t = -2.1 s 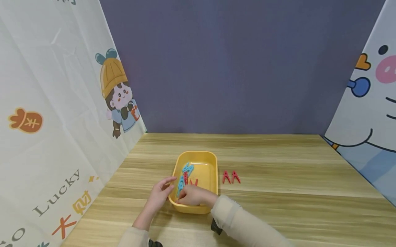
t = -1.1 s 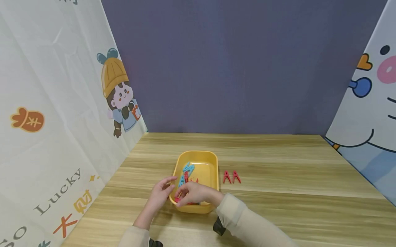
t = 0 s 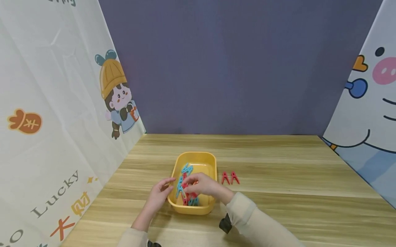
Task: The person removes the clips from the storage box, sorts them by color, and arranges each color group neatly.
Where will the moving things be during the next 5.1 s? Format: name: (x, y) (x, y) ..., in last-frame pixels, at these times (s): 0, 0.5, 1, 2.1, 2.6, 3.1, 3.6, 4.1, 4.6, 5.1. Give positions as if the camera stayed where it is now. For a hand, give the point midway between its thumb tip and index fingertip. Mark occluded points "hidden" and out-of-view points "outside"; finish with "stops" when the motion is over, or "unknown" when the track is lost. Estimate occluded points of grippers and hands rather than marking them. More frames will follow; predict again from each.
red clothes clip: (185, 187) (189, 184) (196, 180) (215, 173) (224, 172) (231, 171) (237, 171) (243, 171) (245, 173) (245, 174)
right hand: (184, 191) (189, 187) (195, 181) (214, 170) (224, 168) (231, 167) (237, 167) (242, 169) (245, 170) (246, 173)

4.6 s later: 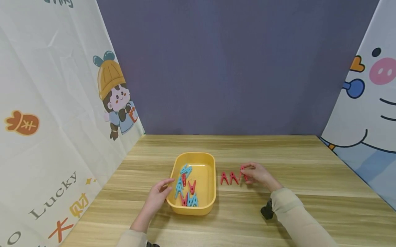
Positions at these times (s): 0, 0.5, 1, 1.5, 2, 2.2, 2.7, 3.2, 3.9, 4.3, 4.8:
right hand: (244, 171) (245, 174) (244, 175) (243, 176) (244, 176) (245, 174) (246, 167) (237, 159) (220, 156) (211, 160) (198, 166)

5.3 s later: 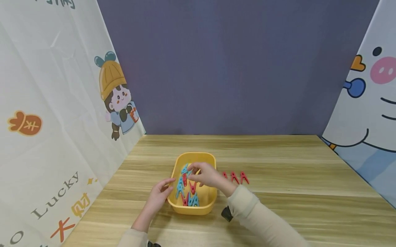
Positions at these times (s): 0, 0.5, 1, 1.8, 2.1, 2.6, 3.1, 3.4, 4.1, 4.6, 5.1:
red clothes clip: (186, 201) (186, 201) (186, 201) (180, 202) (178, 202) (179, 202) (183, 203) (185, 203) (184, 196) (190, 185) (199, 174)
right hand: (188, 177) (183, 192) (182, 202) (180, 206) (177, 203) (179, 210) (181, 206) (184, 201) (191, 194) (192, 185) (202, 179)

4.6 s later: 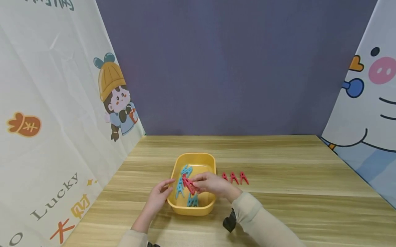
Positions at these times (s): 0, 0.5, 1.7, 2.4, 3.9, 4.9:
red clothes clip: (189, 185) (198, 174) (223, 162) (233, 161) (250, 165) (253, 174)
right hand: (191, 186) (201, 179) (226, 161) (235, 158) (252, 163) (254, 172)

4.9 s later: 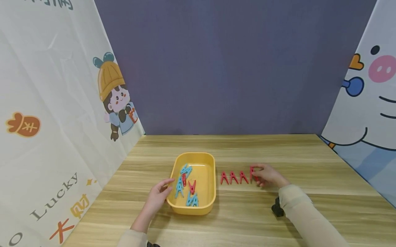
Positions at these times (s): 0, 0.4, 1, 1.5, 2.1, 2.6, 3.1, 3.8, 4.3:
right hand: (254, 171) (254, 174) (256, 173) (254, 166) (249, 161) (244, 155) (233, 155) (214, 158) (206, 161)

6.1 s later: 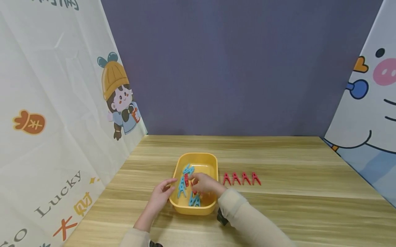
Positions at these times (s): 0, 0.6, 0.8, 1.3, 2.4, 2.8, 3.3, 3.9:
red clothes clip: (195, 191) (192, 190) (192, 190) (190, 193) (190, 181) (192, 177) (196, 173) (205, 170)
right hand: (191, 187) (192, 190) (191, 191) (192, 193) (189, 183) (191, 178) (197, 172) (207, 166)

